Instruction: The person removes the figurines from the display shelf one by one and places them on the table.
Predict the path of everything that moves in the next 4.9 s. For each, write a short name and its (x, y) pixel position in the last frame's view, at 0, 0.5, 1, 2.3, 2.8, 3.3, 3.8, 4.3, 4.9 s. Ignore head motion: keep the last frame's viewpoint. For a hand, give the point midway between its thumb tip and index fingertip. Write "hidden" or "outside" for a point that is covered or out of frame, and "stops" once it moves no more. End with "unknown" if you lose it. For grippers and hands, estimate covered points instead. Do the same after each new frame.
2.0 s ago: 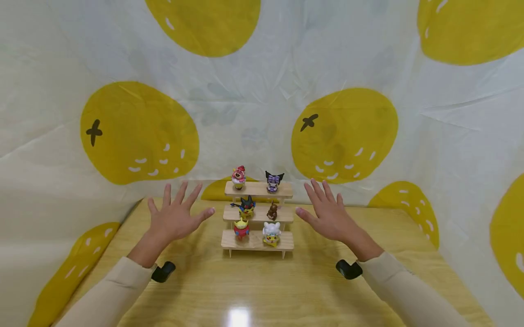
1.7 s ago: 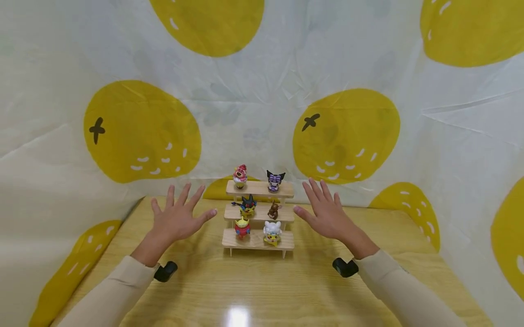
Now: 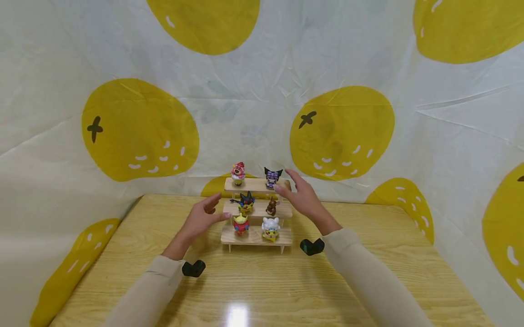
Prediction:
purple and black Kuromi figurine: (273, 178) (273, 178) (272, 179) (274, 180) (277, 180) (281, 181) (287, 180) (293, 181) (298, 180)
right hand: (285, 177) (283, 174) (278, 176) (276, 178) (280, 178) (284, 179) (289, 178) (296, 177) (301, 178)

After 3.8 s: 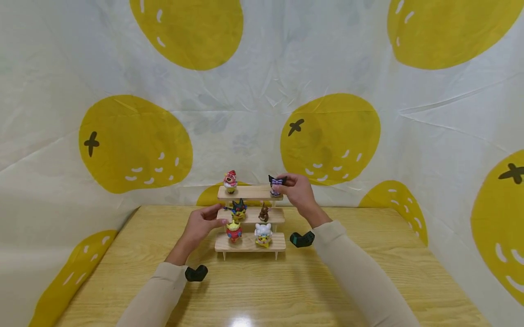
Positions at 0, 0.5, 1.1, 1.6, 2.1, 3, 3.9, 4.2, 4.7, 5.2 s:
purple and black Kuromi figurine: (277, 185) (283, 185) (288, 185) (291, 187) (296, 187) (306, 190) (313, 192) (315, 193) (318, 193) (320, 196)
right hand: (279, 183) (286, 182) (291, 183) (294, 184) (300, 185) (310, 187) (317, 190) (319, 190) (322, 191) (324, 193)

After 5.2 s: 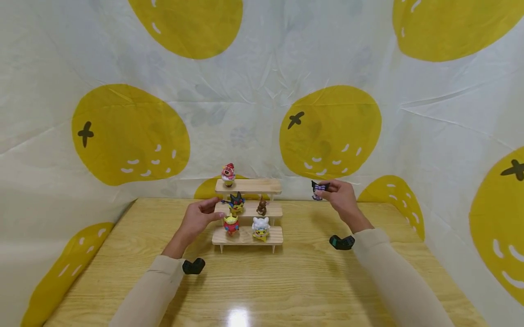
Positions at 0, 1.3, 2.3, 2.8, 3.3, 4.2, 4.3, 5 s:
purple and black Kuromi figurine: (318, 191) (322, 196) (322, 198) (323, 200) (322, 202) (323, 206) stops
right hand: (323, 188) (326, 194) (327, 196) (328, 198) (328, 200) (328, 203) stops

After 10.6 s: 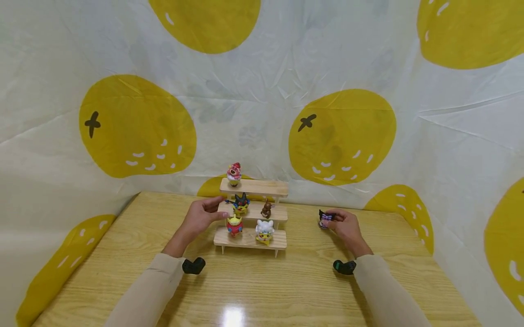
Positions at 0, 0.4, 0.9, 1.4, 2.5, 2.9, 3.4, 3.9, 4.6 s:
right hand: (330, 218) (330, 217) (334, 211) (334, 203) (316, 189) (307, 189) (296, 186) (282, 182) (268, 180)

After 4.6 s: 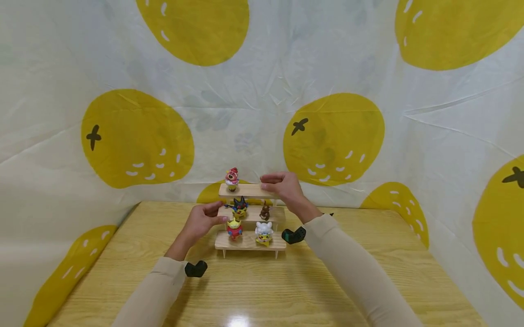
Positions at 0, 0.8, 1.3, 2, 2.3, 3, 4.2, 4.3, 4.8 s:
pink bear figurine with red hat: (232, 179) (232, 179) (232, 179) (232, 179) (232, 179) (234, 179) (248, 178) (249, 178) (254, 177)
right hand: (265, 182) (252, 180) (242, 177) (235, 173) (233, 173) (234, 174) (249, 173) (250, 173) (255, 172)

